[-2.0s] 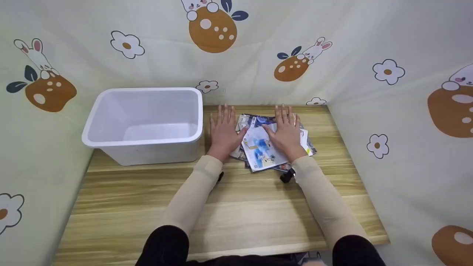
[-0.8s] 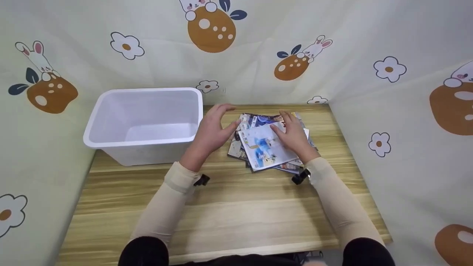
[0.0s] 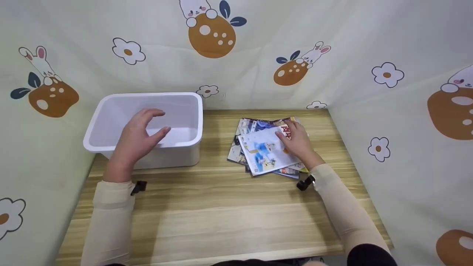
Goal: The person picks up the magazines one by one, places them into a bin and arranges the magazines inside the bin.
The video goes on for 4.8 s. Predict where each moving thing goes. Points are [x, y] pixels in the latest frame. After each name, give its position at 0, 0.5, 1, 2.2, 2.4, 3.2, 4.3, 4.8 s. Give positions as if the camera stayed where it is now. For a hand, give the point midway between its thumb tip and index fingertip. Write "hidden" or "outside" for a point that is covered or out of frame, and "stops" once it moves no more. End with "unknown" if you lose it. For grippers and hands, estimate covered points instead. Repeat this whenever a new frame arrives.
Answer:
white magazine with red title: [273, 149] [273, 149] [273, 149] [273, 149] [273, 149] [272, 150] [275, 148] [272, 132]
left hand: [164, 124] [136, 124] [115, 126] [104, 128] unknown
right hand: [278, 128] [283, 131] [283, 133] [288, 137] [288, 139] [285, 138] [287, 135] [290, 125]

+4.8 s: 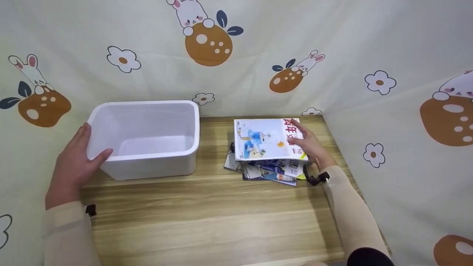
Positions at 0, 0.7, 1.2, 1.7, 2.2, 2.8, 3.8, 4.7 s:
white magazine with red title: [269, 139] [254, 123] [237, 119] [220, 117] [206, 116] [187, 121] [159, 125] [149, 129]
right hand: [286, 132] [276, 117] [262, 111] [246, 108] [231, 105] [211, 107] [182, 107] [164, 110]

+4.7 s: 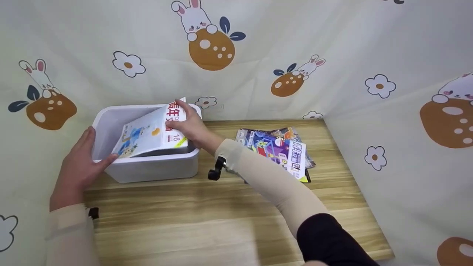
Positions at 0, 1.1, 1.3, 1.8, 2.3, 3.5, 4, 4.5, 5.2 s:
white magazine with red title: [153, 132] [154, 140] [157, 140] [160, 147] stops
right hand: [167, 113] [158, 120] [160, 117] [163, 121] [222, 129] [294, 153] [292, 156] stops

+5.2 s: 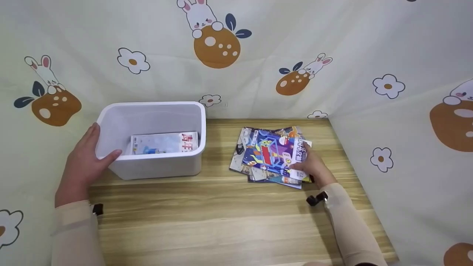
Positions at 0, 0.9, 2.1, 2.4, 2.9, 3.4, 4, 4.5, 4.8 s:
purple cartoon magazine: [276, 154] [278, 150] [270, 138] [265, 133] [260, 126] [250, 121] [231, 123] [216, 121] [207, 120]
right hand: [294, 156] [295, 149] [290, 136] [286, 131] [282, 125] [274, 118] [254, 115] [241, 112] [230, 110]

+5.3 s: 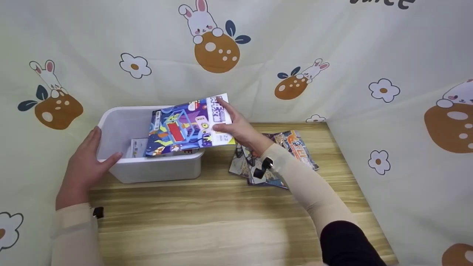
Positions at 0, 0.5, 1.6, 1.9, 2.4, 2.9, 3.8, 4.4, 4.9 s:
purple cartoon magazine: [191, 127] [178, 130] [164, 130] [158, 131] [157, 133] [160, 136] [157, 139] [164, 148] [164, 148]
right hand: [212, 114] [200, 117] [182, 116] [176, 115] [176, 116] [171, 120] [166, 121] [224, 130] [287, 139]

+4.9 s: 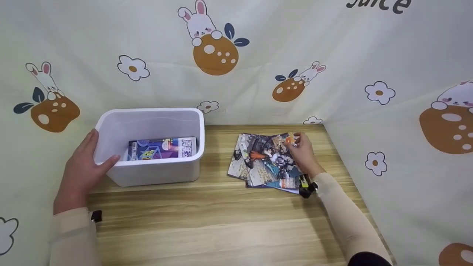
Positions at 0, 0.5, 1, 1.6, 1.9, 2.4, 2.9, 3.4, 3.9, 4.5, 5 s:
illustrated magazine with orange title: [276, 159] [276, 159] [277, 158] [279, 159] [277, 159] [274, 159] [274, 157] [272, 147] [270, 140] [265, 135] [260, 131]
right hand: [285, 141] [290, 147] [287, 147] [288, 148] [290, 146] [288, 151] [289, 150] [291, 143] [289, 138] [287, 135] [284, 131]

